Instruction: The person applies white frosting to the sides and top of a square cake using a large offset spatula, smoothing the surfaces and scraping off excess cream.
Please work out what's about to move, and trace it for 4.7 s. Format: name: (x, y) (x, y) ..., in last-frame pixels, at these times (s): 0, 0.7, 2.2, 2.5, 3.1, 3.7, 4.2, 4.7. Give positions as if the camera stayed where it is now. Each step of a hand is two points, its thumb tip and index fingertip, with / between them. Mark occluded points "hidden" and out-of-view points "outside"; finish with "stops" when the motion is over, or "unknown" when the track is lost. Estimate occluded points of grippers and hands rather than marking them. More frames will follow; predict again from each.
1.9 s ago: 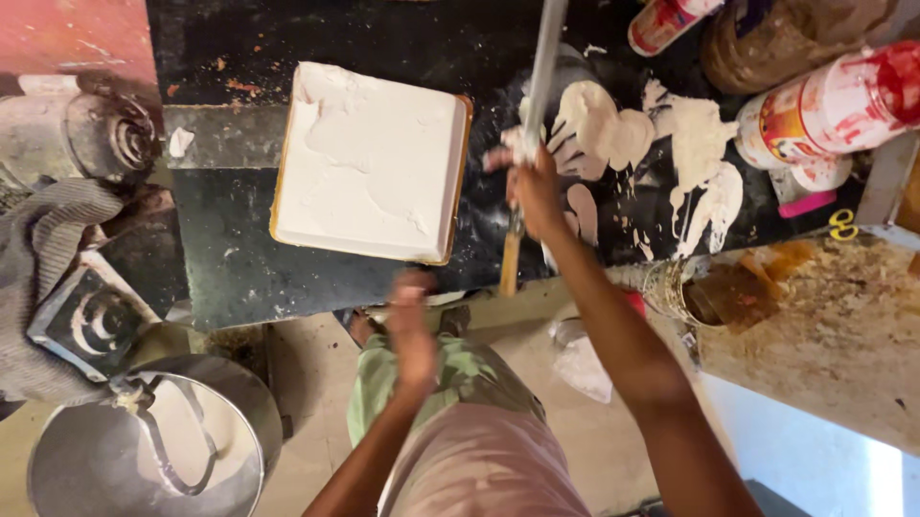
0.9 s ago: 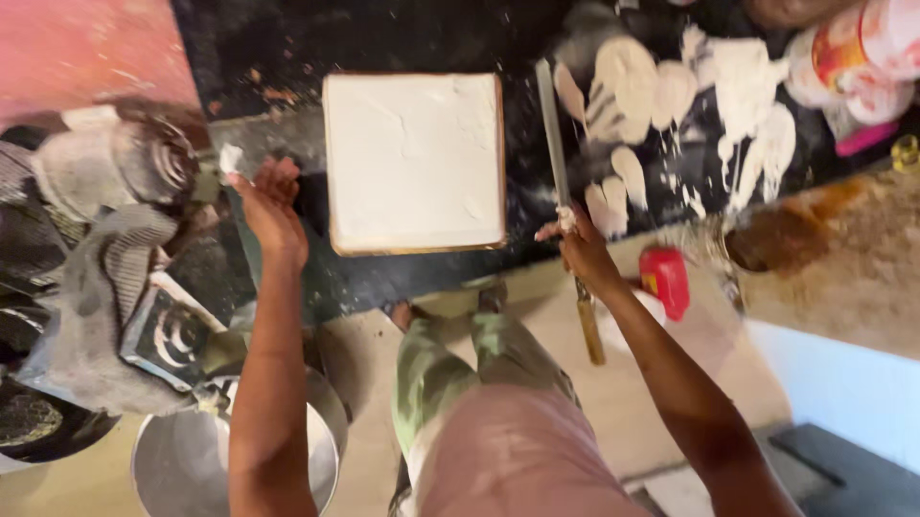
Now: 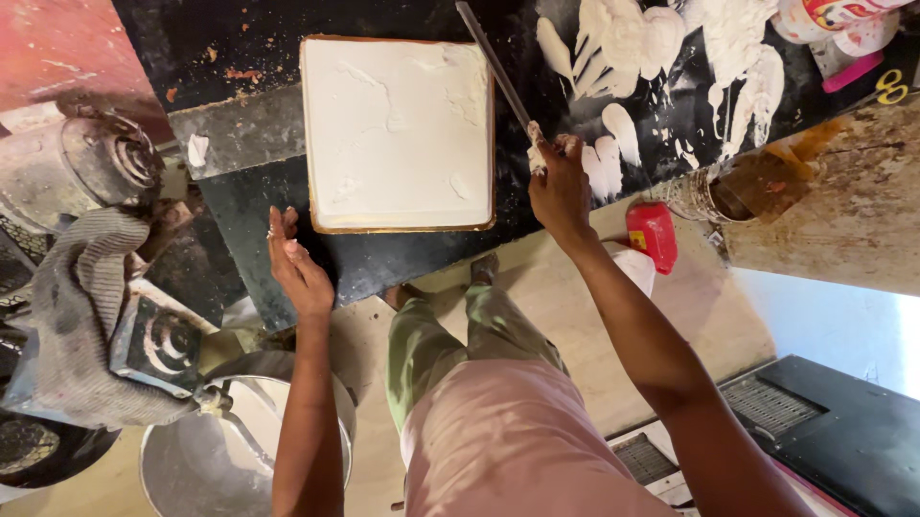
long metal spatula with wooden handle: (528, 126) (490, 149) (517, 184) (548, 103) (537, 32) (512, 13) (502, 22) (480, 47)
left hand: (291, 241)/(273, 207) (290, 243)/(276, 208) (460, 277)/(460, 288) (517, 237)/(523, 246) (339, 216)/(318, 203) (305, 208)/(276, 199) stops
right hand: (541, 173)/(533, 128) (515, 198)/(498, 157) (796, 22)/outside (664, 132)/(683, 97) (592, 108)/(580, 58) (565, 78)/(550, 38) (550, 81)/(537, 47) (539, 90)/(516, 62)

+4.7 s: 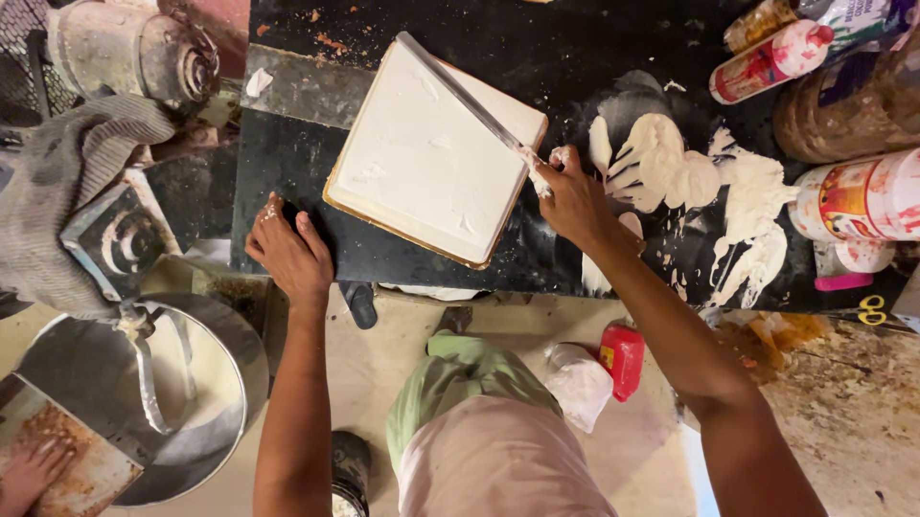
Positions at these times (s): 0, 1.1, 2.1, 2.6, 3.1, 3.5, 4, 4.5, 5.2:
long metal spatula with wooden handle: (510, 141) (489, 195) (545, 125) (539, 199) (504, 209) (592, 190) (640, 166) (641, 174) (574, 130)
square white frosted cake on gold board: (434, 152) (434, 152) (434, 152) (434, 152) (434, 152) (434, 152) (434, 152) (441, 130) (451, 130)
left hand: (301, 213)/(277, 194) (304, 210)/(272, 189) (466, 282)/(470, 273) (430, 294)/(434, 284) (418, 305)/(419, 304) (522, 299)/(523, 306) (502, 267)/(524, 274) (407, 217)/(444, 214) (512, 259)/(518, 253)
right hand: (546, 193)/(535, 164) (533, 237)/(511, 210) (510, 213)/(511, 198) (600, 185)/(608, 172) (763, 212)/(766, 206) (694, 222)/(700, 222) (601, 228)/(588, 216) (611, 240)/(599, 225) (610, 217)/(653, 182)

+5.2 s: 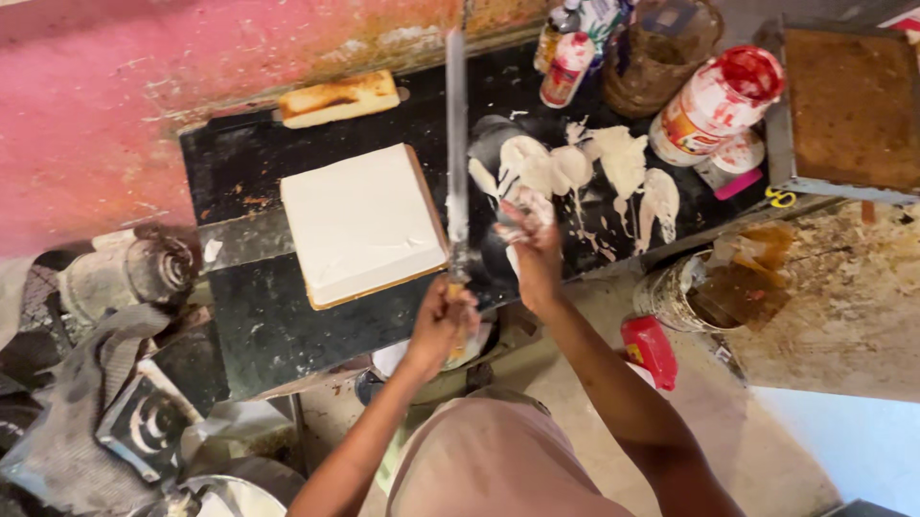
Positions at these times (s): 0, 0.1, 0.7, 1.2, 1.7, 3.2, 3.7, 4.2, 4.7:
long metal spatula with wooden handle: (457, 187) (444, 206) (481, 190) (519, 234) (510, 241) (462, 222) (464, 212) (471, 191) (470, 195)
left hand: (463, 300)/(465, 292) (448, 296)/(448, 292) (470, 296)/(458, 283) (492, 300)/(497, 315) (484, 300)/(494, 317) (411, 290)/(421, 304) (456, 249)/(467, 260) (448, 255)/(461, 268) (450, 264)/(460, 278)
right hand: (509, 232)/(526, 193) (537, 225)/(546, 191) (571, 223)/(572, 198) (507, 249)/(506, 181) (518, 263)/(507, 198) (474, 245)/(473, 186) (496, 186)/(495, 157) (544, 190)/(519, 154) (503, 232)/(494, 205)

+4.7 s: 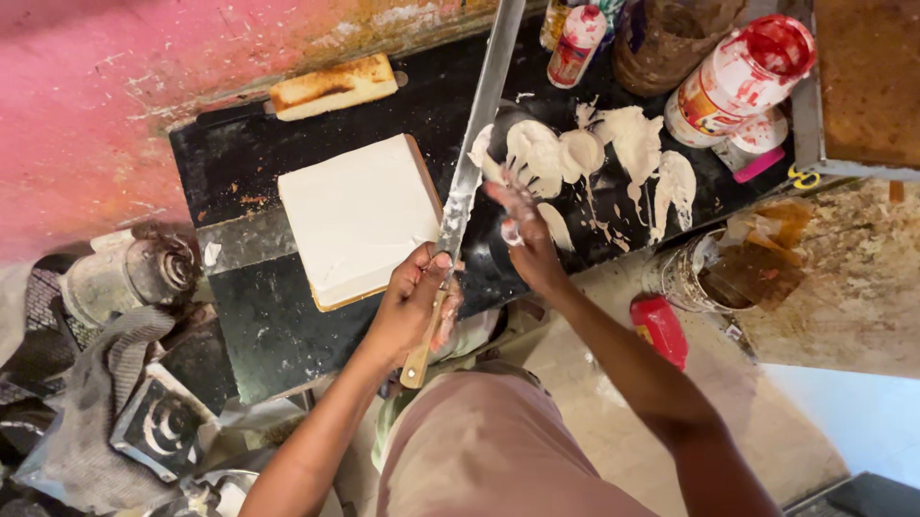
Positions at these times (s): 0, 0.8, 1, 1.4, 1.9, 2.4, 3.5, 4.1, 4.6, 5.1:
long metal spatula with wooden handle: (464, 184) (433, 235) (433, 226) (440, 192) (391, 199) (373, 249) (405, 116) (408, 115) (411, 119) (411, 123)
square white frosted cake on gold board: (361, 221) (361, 221) (361, 221) (361, 221) (315, 200) (376, 187) stops
left hand: (445, 258)/(456, 271) (414, 345)/(414, 352) (429, 321)/(432, 330) (442, 286)/(439, 285) (359, 274)/(359, 257) (340, 218)/(345, 223) (296, 147)/(285, 153) (306, 150)/(291, 157) (310, 154)/(296, 160) (312, 157)/(300, 161)
right hand: (502, 220)/(492, 191) (709, 141)/(714, 139) (628, 208)/(642, 204) (554, 209)/(554, 199) (410, 258)/(400, 270) (424, 284)/(421, 305) (482, 116)/(464, 109) (463, 114)/(445, 112) stops

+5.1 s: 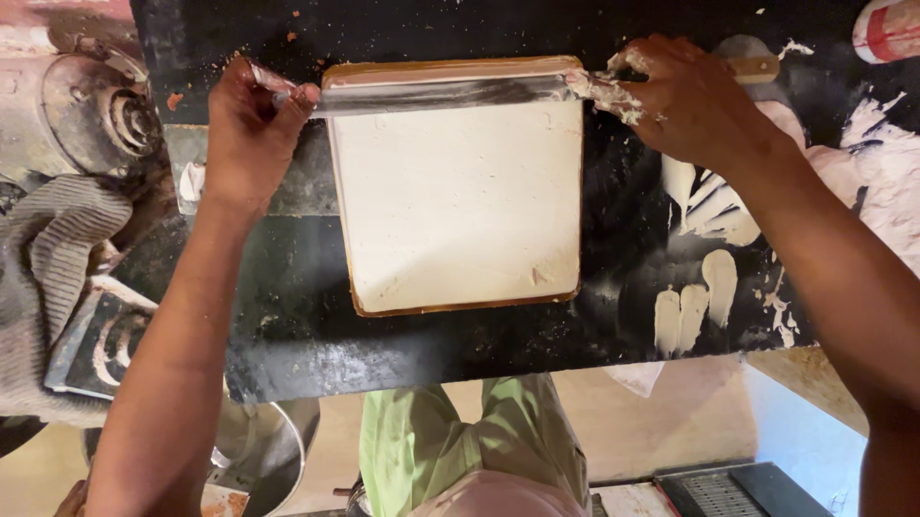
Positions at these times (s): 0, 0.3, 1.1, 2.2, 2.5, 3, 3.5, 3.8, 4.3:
long metal spatula with wooden handle: (526, 88) (522, 107) (510, 207) (518, 301) (497, 387) (712, 297) (617, 320) (583, 336) (525, 276)
left hand: (314, 90)/(287, 95) (312, 115)/(285, 118) (321, 218)/(296, 225) (341, 322)/(318, 334) (247, 418)/(274, 418) (562, 421)/(561, 401) (457, 438)/(443, 430) (420, 430)/(412, 422) (405, 405)/(399, 385)
right hand: (615, 108)/(592, 93) (630, 129)/(596, 109) (621, 221)/(583, 209) (613, 308)/(582, 299) (623, 378)/(597, 356) (621, 374)/(621, 357) (614, 321)/(628, 308) (749, 286)/(771, 282) (735, 274)/(777, 256)

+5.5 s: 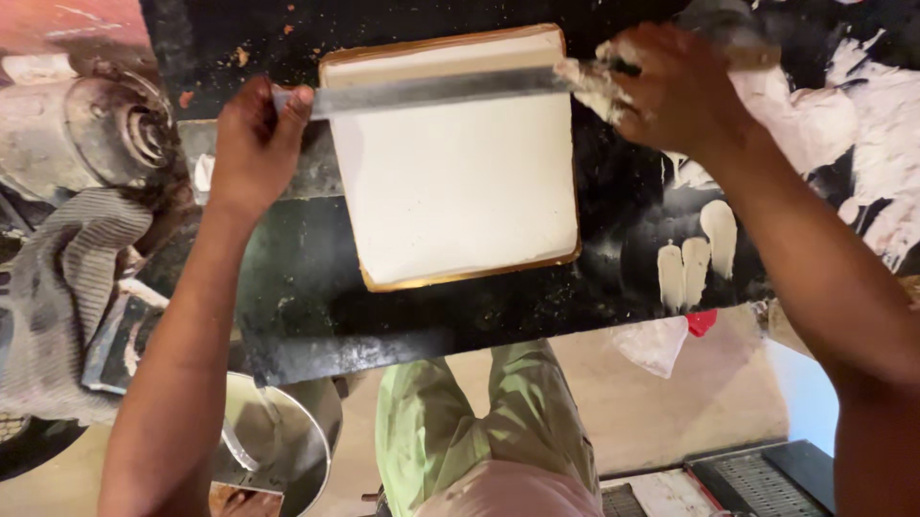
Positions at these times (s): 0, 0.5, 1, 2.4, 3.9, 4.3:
long metal spatula with wooden handle: (525, 80) (527, 41) (525, 38) (524, 57) (520, 236) (519, 266)
left hand: (308, 94)/(281, 124) (318, 48)/(283, 83) (322, 50)/(290, 85) (325, 64)/(293, 93) (346, 255)/(321, 268) (351, 286)/(328, 298)
right hand: (611, 102)/(589, 75) (619, 67)/(597, 45) (614, 62)/(577, 35) (613, 80)/(569, 52) (605, 243)/(559, 226) (606, 268)/(570, 255)

